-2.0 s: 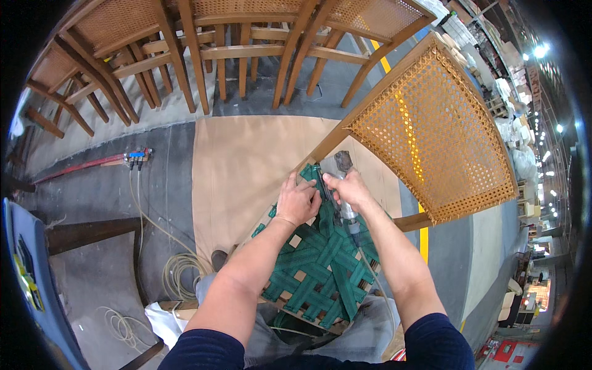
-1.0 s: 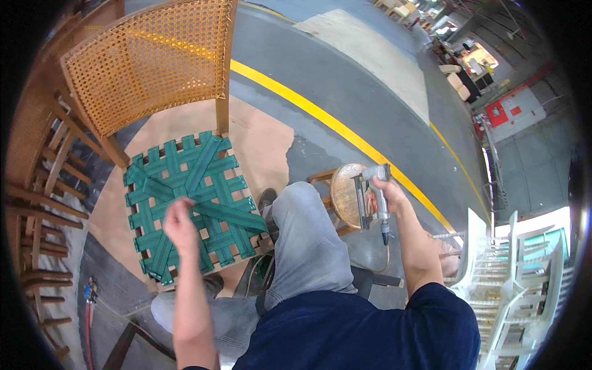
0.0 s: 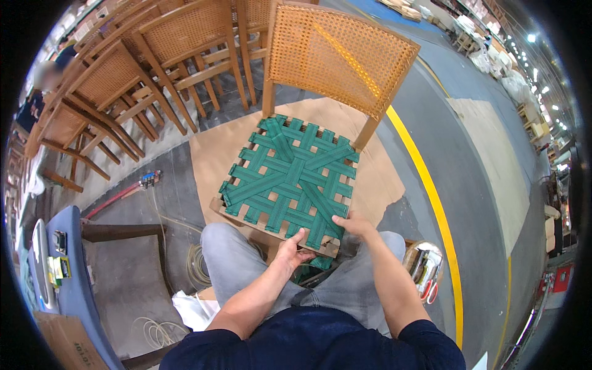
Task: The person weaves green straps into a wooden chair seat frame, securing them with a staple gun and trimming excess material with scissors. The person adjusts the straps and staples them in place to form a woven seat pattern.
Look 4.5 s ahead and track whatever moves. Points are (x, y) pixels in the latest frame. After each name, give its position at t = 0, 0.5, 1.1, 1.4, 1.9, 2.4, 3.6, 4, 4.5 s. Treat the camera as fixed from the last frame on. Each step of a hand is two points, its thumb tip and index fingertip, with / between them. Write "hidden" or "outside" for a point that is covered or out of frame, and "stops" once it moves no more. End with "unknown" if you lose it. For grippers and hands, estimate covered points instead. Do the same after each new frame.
wooden chair with cane back and green webbed seat: (298, 165) (290, 158) (289, 153) stops
pneumatic staple gun: (425, 269) (425, 269) (425, 269) (425, 269) (425, 269) (425, 269) (425, 269) (425, 269) (416, 282)
long green webbing strap: (326, 211) (316, 244) (317, 239) (306, 233) (313, 226) (314, 238) (309, 237) (308, 237) (312, 234)
left hand: (302, 227)/(306, 229) (279, 210)/(282, 212) (318, 230)/(330, 241) (303, 235)/(313, 244) (268, 200)/(271, 213) (267, 202)/(268, 216) (318, 243)/(304, 252) (310, 237)/(295, 244) (316, 241)/(306, 245)
right hand: (335, 219)/(340, 216) (314, 235)/(320, 244) (324, 206)/(318, 217) (301, 191)/(297, 199) (314, 221)/(309, 232) (317, 245)/(315, 256) (306, 253)/(306, 256) (342, 249)/(343, 241) (416, 281)/(424, 278)

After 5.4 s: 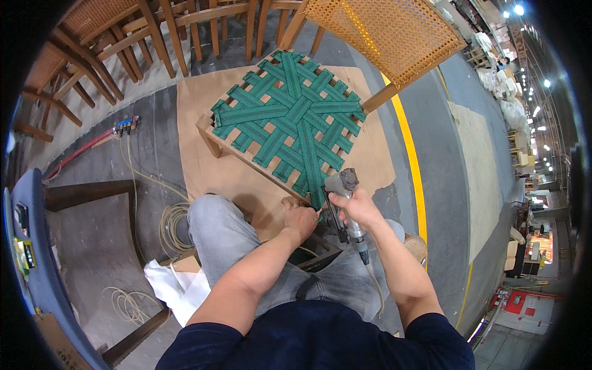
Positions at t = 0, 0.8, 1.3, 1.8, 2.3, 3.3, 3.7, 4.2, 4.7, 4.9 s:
pneumatic staple gun: (345, 208) (335, 212) (366, 215) (346, 206) (337, 206) (422, 272) (414, 266) stops
red-handled scissors: (410, 281) (410, 281) (410, 281) (410, 281) (410, 281) (410, 281) (420, 279) (436, 275) (345, 188) (337, 189)
long green webbing strap: (317, 196) (315, 181) (306, 200) (301, 191) (301, 189) (299, 209) (299, 209) (301, 191) stops
left hand: (320, 213)/(308, 214) (319, 214)/(308, 219) (315, 183)/(318, 190) (312, 158)/(318, 166) (313, 158)/(318, 165) (306, 189)/(305, 190) (309, 185)/(312, 187) (308, 164)/(314, 169) (312, 165)/(315, 171) (315, 166)/(317, 172)
right hand: (329, 196)/(333, 198) (319, 201)/(324, 203) (351, 200)/(352, 199) (328, 194)/(333, 200) (321, 197)/(327, 201) (415, 252)/(407, 253) (408, 273)/(410, 273) (422, 278)/(436, 268) (346, 201)/(346, 184) (340, 199)/(337, 185)

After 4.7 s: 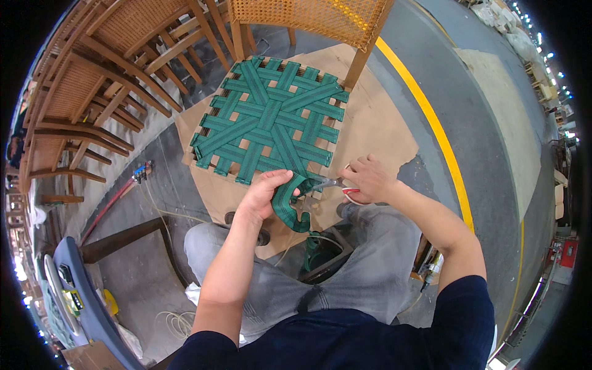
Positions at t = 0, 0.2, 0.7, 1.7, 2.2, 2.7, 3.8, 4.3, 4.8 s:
wooden chair with cane back and green webbed seat: (272, 109) (272, 109) (272, 109) (271, 112) (285, 119) (312, 116) (313, 115) (287, 126) (287, 126)
red-handled scissors: (337, 184) (329, 188) (334, 183) (445, 268) stops
long green webbing strap: (283, 199) (284, 199) (272, 214) (302, 248) stops
white fabric sheet: (193, 292) (193, 292) (193, 292) (193, 292) (193, 292) (193, 292) (222, 309) (197, 320) (156, 279)
left hand: (290, 171)/(296, 176) (293, 172)/(298, 177) (279, 194)/(287, 198) (226, 158)/(241, 154) (264, 180)/(266, 179) (267, 274)/(273, 263) (251, 322)/(247, 319) (200, 315)/(199, 306) (135, 264)/(132, 237)
right hand: (349, 195)/(344, 177) (343, 194)/(333, 181) (346, 193)/(339, 178) (446, 223)/(454, 212) (338, 154)/(347, 161) (373, 137)/(377, 137) (371, 158)/(382, 140) (206, 301)/(185, 292) (163, 226)/(166, 219)

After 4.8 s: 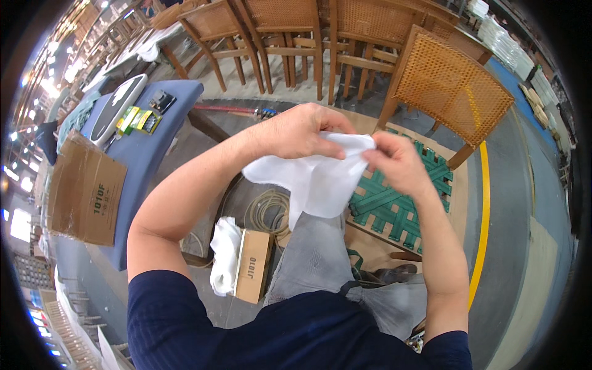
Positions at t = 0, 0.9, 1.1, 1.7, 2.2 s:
white fabric sheet: (319, 176) (369, 127) (368, 136) (399, 173) (416, 184)
left hand: (339, 153)/(345, 140) (312, 133)/(311, 133) (329, 166)/(320, 166) (408, 168)/(409, 171) (412, 141)/(414, 141)
right hand: (364, 156)/(364, 155) (427, 124)/(429, 118) (414, 140)/(431, 130) (390, 197)/(422, 189) (426, 201)/(427, 194)

